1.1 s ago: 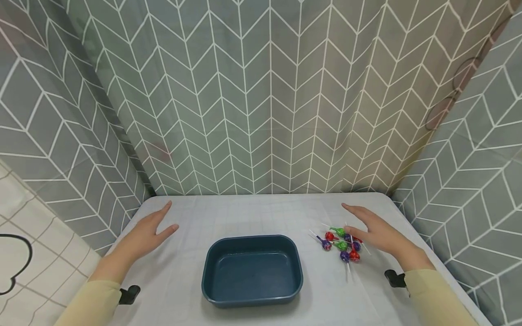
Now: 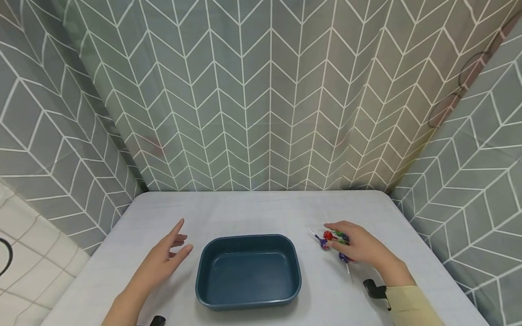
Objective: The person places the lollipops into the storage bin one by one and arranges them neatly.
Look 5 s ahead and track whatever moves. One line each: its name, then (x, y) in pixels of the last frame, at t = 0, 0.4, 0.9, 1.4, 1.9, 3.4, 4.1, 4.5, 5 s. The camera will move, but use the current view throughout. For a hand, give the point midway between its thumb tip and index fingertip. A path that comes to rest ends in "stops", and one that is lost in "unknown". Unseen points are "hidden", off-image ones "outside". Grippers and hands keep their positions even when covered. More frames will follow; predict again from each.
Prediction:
purple lollipop: (325, 244) (325, 244) (325, 244) (324, 251) (324, 251) (320, 236) (320, 229) (308, 226) (295, 225)
left hand: (184, 235) (193, 240) (202, 248) (202, 250) (204, 253) stops
right hand: (326, 238) (323, 243) (322, 249) (322, 257) (322, 258) (317, 239) (318, 232) (306, 229) (292, 227)

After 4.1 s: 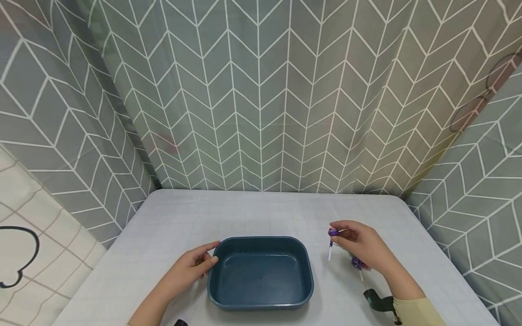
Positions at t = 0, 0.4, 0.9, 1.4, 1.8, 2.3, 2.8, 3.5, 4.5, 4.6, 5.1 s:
purple lollipop: (333, 233) (320, 229) (307, 228) (288, 231) (271, 231) (251, 237) (237, 245) (228, 260) (222, 270) stops
right hand: (331, 236) (319, 232) (305, 230) (286, 235) (268, 236) (246, 243) (233, 251) (224, 265) (219, 278) stops

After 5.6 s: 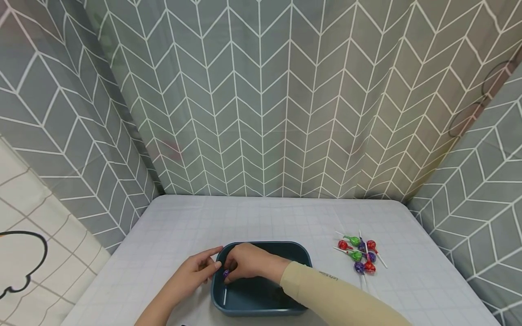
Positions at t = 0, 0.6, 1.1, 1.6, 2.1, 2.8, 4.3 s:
right hand: (222, 281) (231, 256) (264, 231) (290, 226) (307, 230) (332, 240) (357, 273)

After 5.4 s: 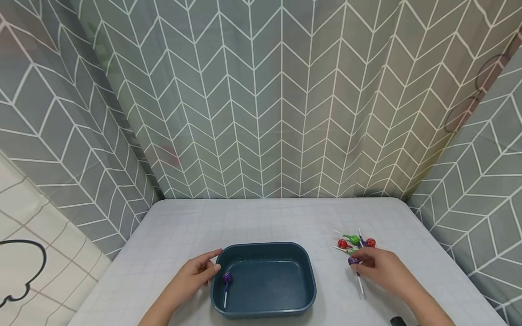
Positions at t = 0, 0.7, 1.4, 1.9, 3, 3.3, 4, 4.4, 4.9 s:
purple lollipop: (353, 262) (347, 250) (334, 240) (314, 239) (256, 253) (248, 261) (236, 269) stops
right hand: (351, 267) (344, 254) (332, 244) (310, 243) (252, 260) (243, 267) (233, 274) (231, 276) (230, 276)

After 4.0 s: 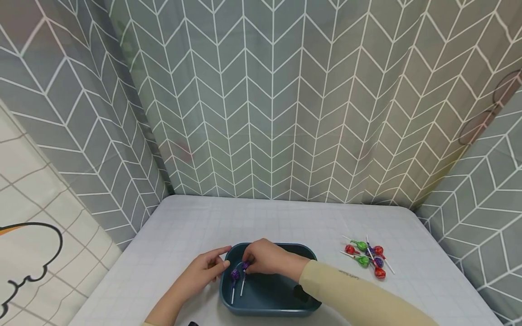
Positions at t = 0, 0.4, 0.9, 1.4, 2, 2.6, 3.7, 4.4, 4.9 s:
right hand: (242, 271) (240, 273) (239, 273) (241, 272) (264, 243) (311, 235) (377, 252) (379, 262) (377, 262)

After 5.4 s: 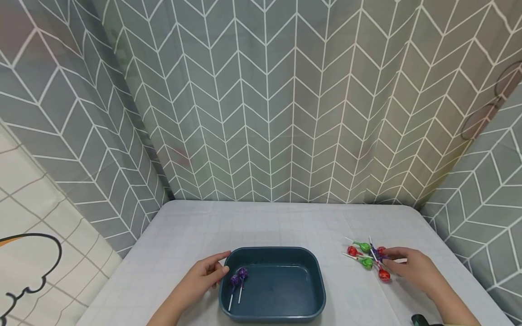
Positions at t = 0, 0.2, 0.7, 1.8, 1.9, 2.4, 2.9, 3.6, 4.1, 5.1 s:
purple lollipop: (381, 256) (381, 255) (382, 250) (380, 248) (378, 247) (362, 240) (340, 236) (302, 241) (283, 244) (248, 260)
right hand: (383, 260) (384, 258) (385, 249) (378, 248) (376, 247) (360, 242) (340, 239) (302, 242) (282, 249) (246, 266)

